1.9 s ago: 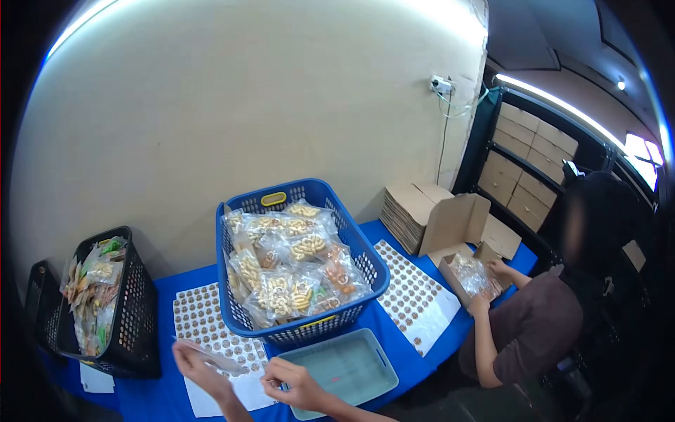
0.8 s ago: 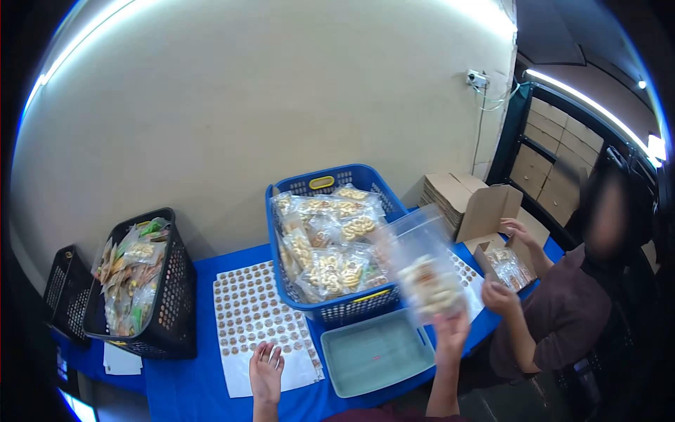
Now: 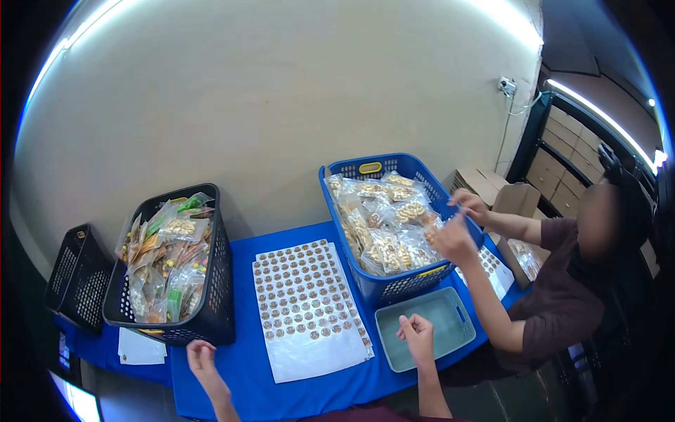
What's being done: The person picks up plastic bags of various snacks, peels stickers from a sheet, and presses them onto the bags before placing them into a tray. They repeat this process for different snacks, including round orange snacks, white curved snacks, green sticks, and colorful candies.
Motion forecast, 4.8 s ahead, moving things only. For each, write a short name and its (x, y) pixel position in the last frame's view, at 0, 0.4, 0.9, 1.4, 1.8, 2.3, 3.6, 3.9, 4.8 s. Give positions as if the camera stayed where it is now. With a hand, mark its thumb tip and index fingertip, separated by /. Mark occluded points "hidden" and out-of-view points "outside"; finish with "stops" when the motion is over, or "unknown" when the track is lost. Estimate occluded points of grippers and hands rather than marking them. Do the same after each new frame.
clear bag of green sticks: (174, 302) (174, 302) (174, 302) (174, 302) (172, 288) (171, 265) (241, 373) (250, 373) (271, 364)
left hand: (204, 347)/(206, 345) (166, 250)/(168, 248) (191, 278)/(178, 258) (165, 259)/(162, 253) (184, 287)/(177, 279) (169, 254)/(169, 243) (241, 377)/(243, 371) (251, 375)/(251, 370) (273, 368)/(267, 358)
right hand: (403, 317)/(405, 330) (345, 373)/(344, 384) (270, 401)/(275, 408) (283, 392)/(285, 400) (284, 395)/(289, 406) (297, 378)/(299, 388) (334, 340)/(336, 335) (315, 334)/(317, 328) (318, 341)/(319, 343)

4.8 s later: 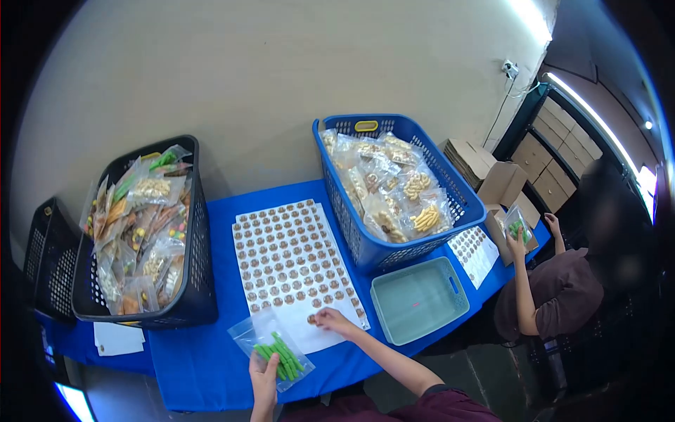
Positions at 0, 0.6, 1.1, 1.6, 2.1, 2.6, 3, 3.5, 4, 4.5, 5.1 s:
clear bag of green sticks: (272, 350) (399, 297) (480, 274) (480, 272) (467, 274) (457, 275) (461, 264) (453, 259) (443, 269) (460, 278) (466, 284)
round brown sticker: (312, 319) (431, 298) (475, 283) (473, 280) (461, 283) (449, 285) (452, 272) (446, 268) (436, 279) (452, 289) (457, 292)
left hand: (276, 355)/(266, 343) (391, 302)/(388, 292) (471, 278)/(466, 272) (478, 281)/(470, 273) (463, 281)/(457, 275) (453, 276)/(446, 274) (450, 267)/(443, 266) (451, 274)/(442, 268) (431, 275)/(428, 278) (451, 284)/(444, 291) (459, 295)/(452, 290)
right hand: (314, 315)/(315, 318) (442, 298)/(441, 290) (484, 284)/(491, 269) (484, 281)/(488, 265) (474, 278)/(478, 263) (458, 283)/(457, 275) (466, 263)/(461, 265) (458, 263)/(452, 260) (450, 273)/(446, 271) (467, 280)/(460, 281) (471, 292)/(463, 284)

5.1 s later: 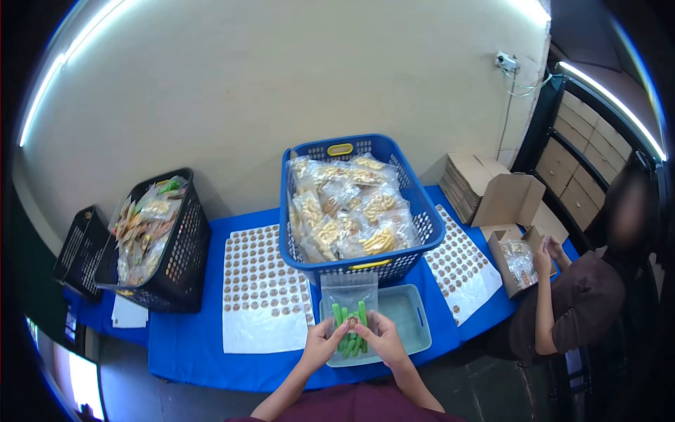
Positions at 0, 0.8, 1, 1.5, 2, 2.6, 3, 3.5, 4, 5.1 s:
clear bag of green sticks: (350, 315) (365, 323) (366, 321) (341, 316) (325, 336) (281, 309) (335, 338) (311, 316) (278, 314) (361, 302)
round brown sticker: (351, 323) (371, 331) (373, 330) (340, 327) hidden hidden hidden hidden (284, 307) (369, 309)
left hand: (345, 326)/(348, 320) (368, 326)/(370, 326) (370, 324)/(370, 323) (318, 292)/(329, 297) (331, 316)/(332, 319) (265, 272)/(275, 274) (326, 299)/(330, 292) (302, 291)/(304, 297) (243, 279)/(256, 290) (358, 326)/(362, 324)
right hand: (357, 327)/(355, 316) (379, 329)/(373, 324) (380, 326)/(375, 320) (343, 337)/(347, 319) (340, 323)/(344, 321) (355, 330)/(355, 322) (353, 330)/(353, 325) (333, 321)/(336, 318) (350, 331)/(342, 334) (393, 326)/(386, 334)

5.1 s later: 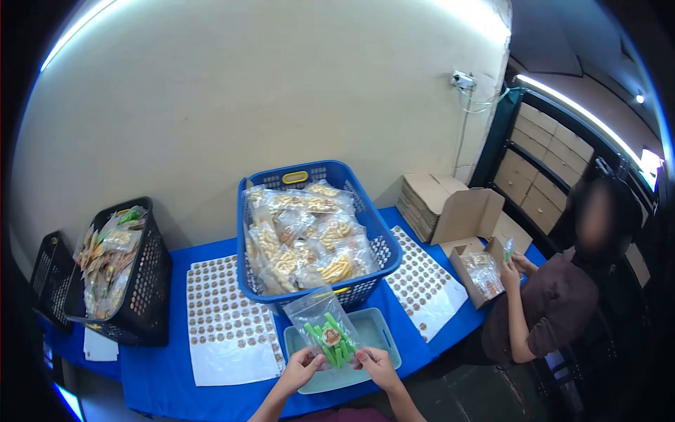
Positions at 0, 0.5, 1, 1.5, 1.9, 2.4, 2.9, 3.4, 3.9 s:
clear bag of green sticks: (325, 329) (345, 331) (336, 326) (317, 313) (275, 259) (302, 261) stops
round brown sticker: (331, 338) (354, 337) (343, 330) (322, 320) (273, 261) hidden hidden hidden hidden
left hand: (322, 355)/(326, 352) (351, 361)/(352, 366) (334, 357)/(337, 362) (313, 332)/(314, 332) (267, 282)/(267, 273) (221, 313)/(221, 299) (134, 320)/(136, 314) (89, 247)/(88, 239) (112, 270)/(106, 256)
right hand: (357, 352)/(351, 360) (373, 360)/(368, 373) (351, 365)/(347, 368) (344, 364)/(340, 364) (371, 354)/(367, 355) (321, 355)/(319, 356) (191, 378)/(193, 379) (216, 387)/(218, 386) (196, 379)/(197, 379)

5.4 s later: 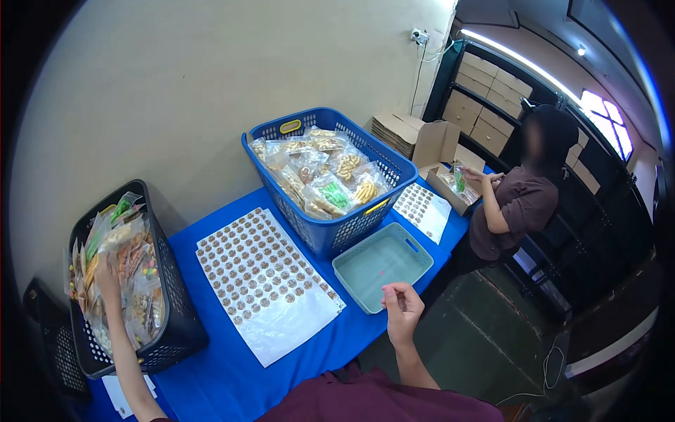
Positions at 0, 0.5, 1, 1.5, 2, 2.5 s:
clear bag of colorful candies: (114, 264) (209, 308) (260, 334) (133, 321) (128, 277) (128, 278)
left hand: (112, 265)/(108, 253) (186, 316)/(181, 303) (259, 344)/(255, 332) (132, 336)/(127, 326) (135, 287)/(131, 281) (137, 288)/(132, 284)
right hand: (388, 288)/(385, 289) (324, 311)/(325, 299) (276, 351)/(272, 343) (290, 333)/(292, 325) (287, 305)/(287, 291) (287, 304)/(288, 295)

